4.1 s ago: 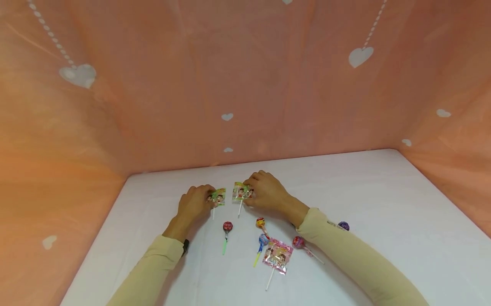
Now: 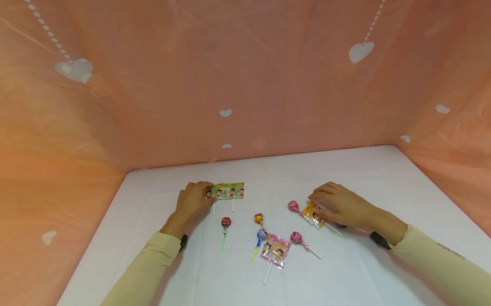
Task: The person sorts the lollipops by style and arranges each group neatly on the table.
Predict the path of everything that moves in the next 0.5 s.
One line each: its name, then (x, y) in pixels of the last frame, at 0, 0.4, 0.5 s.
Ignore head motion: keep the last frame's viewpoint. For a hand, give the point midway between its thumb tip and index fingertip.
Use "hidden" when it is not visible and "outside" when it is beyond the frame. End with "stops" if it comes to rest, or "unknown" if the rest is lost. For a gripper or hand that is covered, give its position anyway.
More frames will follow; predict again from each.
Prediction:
right hand: (309, 207) (315, 216) (316, 215)

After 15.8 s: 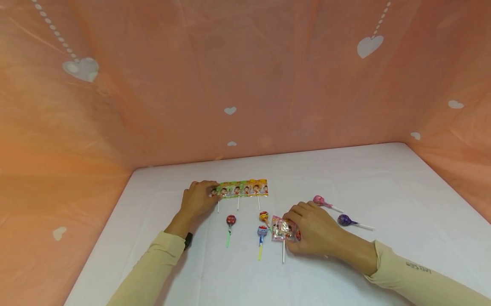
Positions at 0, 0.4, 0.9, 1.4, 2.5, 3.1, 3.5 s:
flat lollipop in pink wrapper: (285, 229) (284, 226) (284, 225) (281, 218) (276, 202) (274, 195) (272, 192)
right hand: (283, 231) (282, 229) (282, 227) (281, 220) (277, 202) (275, 197) (272, 194)

